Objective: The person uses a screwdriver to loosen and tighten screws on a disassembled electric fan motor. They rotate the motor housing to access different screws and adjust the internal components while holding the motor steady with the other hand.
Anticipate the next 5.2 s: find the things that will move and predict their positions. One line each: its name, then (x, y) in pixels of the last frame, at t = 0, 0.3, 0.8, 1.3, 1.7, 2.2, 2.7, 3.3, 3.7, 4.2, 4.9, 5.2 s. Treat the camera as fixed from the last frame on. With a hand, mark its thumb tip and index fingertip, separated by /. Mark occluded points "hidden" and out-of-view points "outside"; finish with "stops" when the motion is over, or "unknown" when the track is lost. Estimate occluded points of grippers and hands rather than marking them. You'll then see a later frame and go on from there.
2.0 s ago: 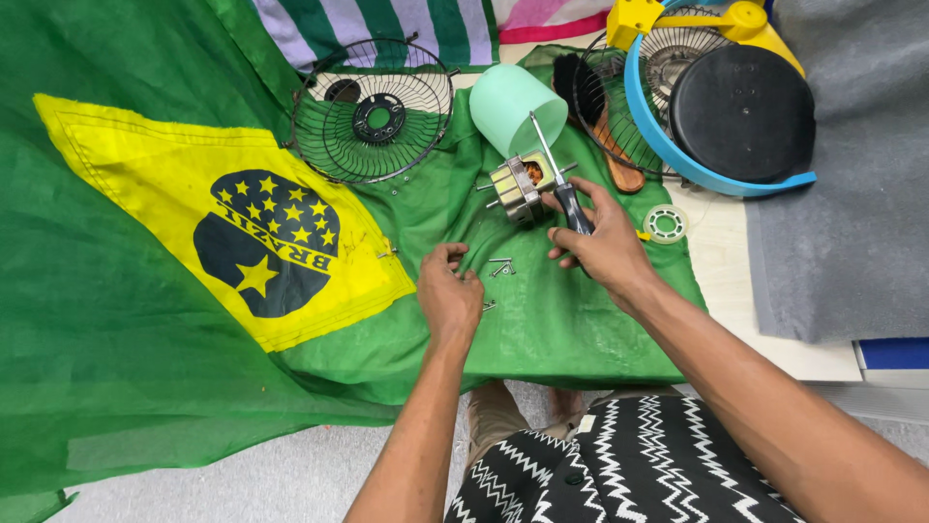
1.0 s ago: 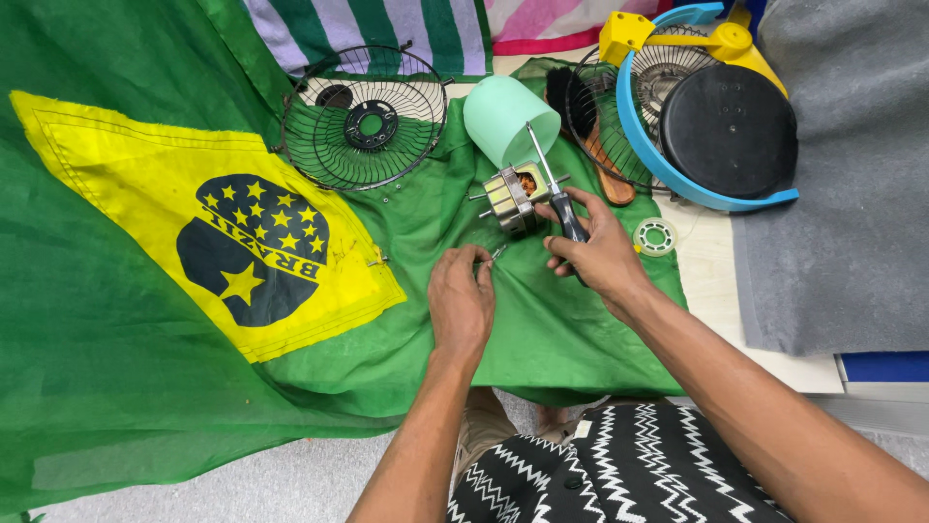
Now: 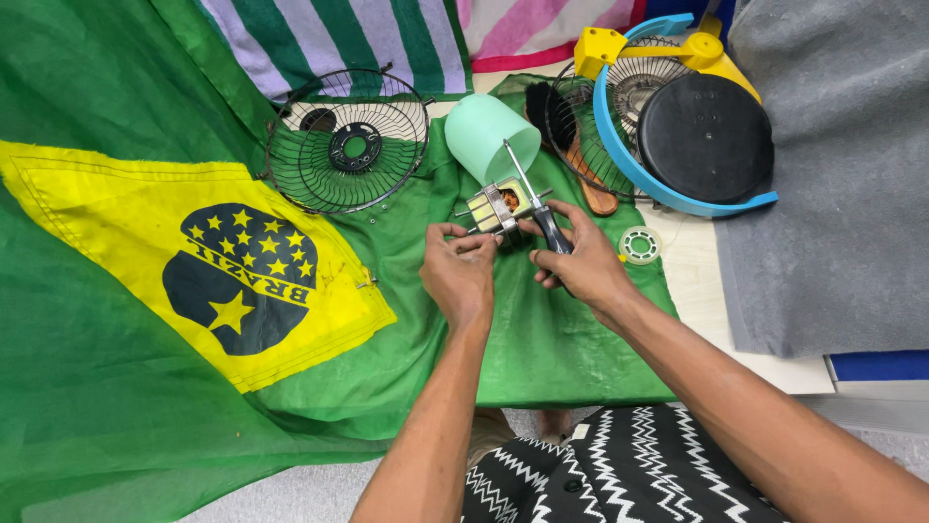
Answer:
black-handled screwdriver: (540, 212) (536, 212) (533, 211) (529, 211) (528, 215) (531, 215) (522, 224) (520, 226) (529, 223) (565, 219) (602, 229) (618, 247)
right hand: (534, 258)/(547, 204) (533, 258)/(547, 203) (531, 259)/(543, 204) (529, 258)/(537, 212) (529, 261)/(530, 223) (531, 264)/(531, 222) (523, 271)/(531, 227) (523, 275)/(531, 224) (532, 271)/(536, 226) (570, 247)/(565, 231) (620, 255)/(613, 234) (634, 266)/(630, 245)

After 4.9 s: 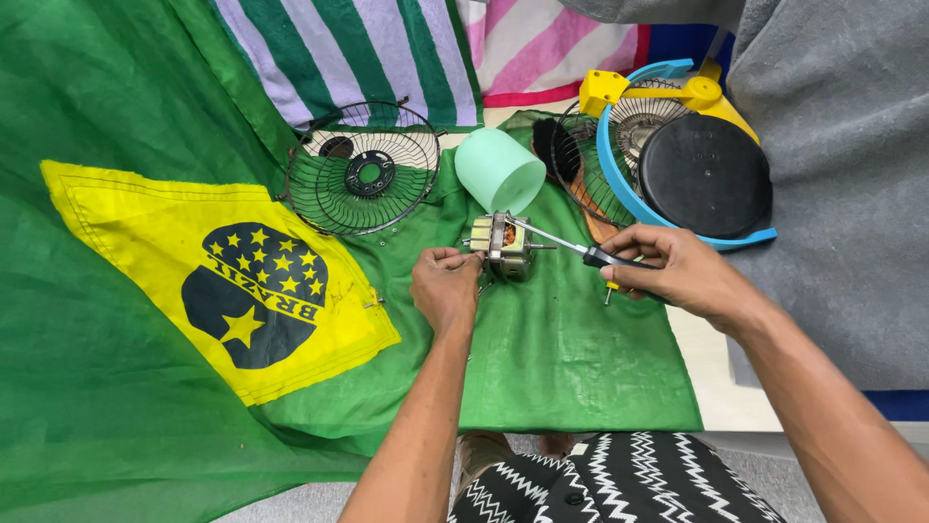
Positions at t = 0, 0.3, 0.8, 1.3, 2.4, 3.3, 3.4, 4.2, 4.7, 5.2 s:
black-handled screwdriver: (592, 254) (607, 272) (589, 273) (589, 277) (588, 270) (588, 275) (589, 276) (588, 267) stops
right hand: (609, 279)/(603, 259) (622, 290)/(620, 270) (605, 294)/(603, 270) (602, 299)/(600, 270) (606, 294)/(600, 259) (619, 277)/(609, 268) (621, 283)/(612, 267) (648, 267)/(645, 267) (668, 254)/(651, 284) (661, 253)/(657, 282)

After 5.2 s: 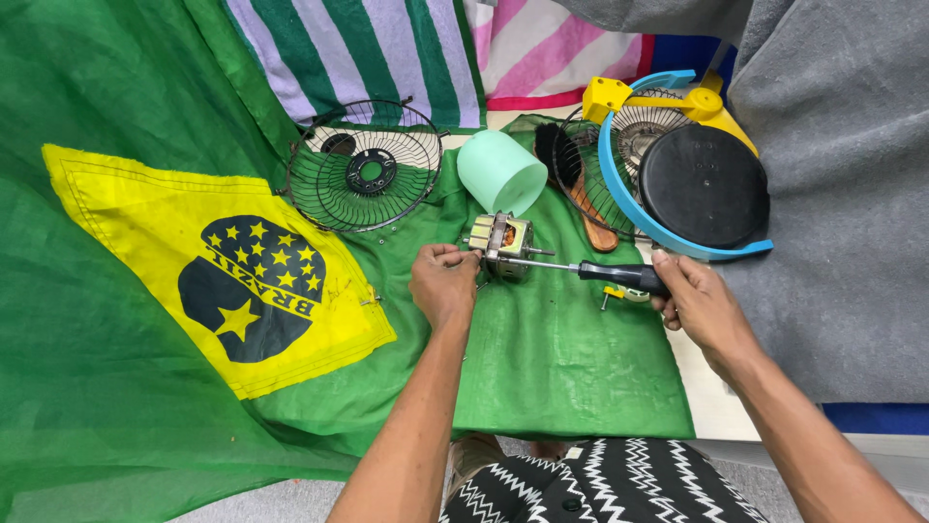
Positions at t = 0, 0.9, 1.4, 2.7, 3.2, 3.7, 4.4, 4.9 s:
right hand: (655, 256)/(650, 285) (662, 269)/(655, 286) (657, 264)/(655, 289) (654, 263)/(651, 267) (654, 269)/(650, 261) (656, 255)/(642, 268) (659, 257)/(648, 260) (659, 264)/(658, 249)

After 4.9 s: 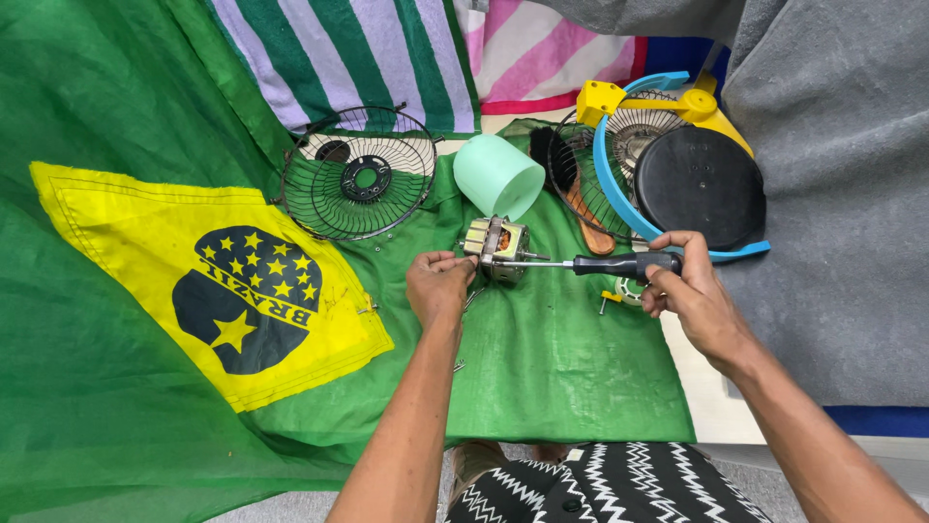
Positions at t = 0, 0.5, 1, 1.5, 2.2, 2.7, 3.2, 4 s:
black-handled screwdriver: (578, 264) (577, 264) (577, 268) (571, 276) (558, 280) (558, 276) (551, 278) (549, 276)
right hand: (655, 266)/(654, 251) (649, 271)/(651, 260) (653, 273)/(651, 271) (641, 295)/(649, 288) (617, 309)/(625, 283) (622, 281)/(623, 293) (623, 281)/(615, 313) (617, 287)/(626, 287)

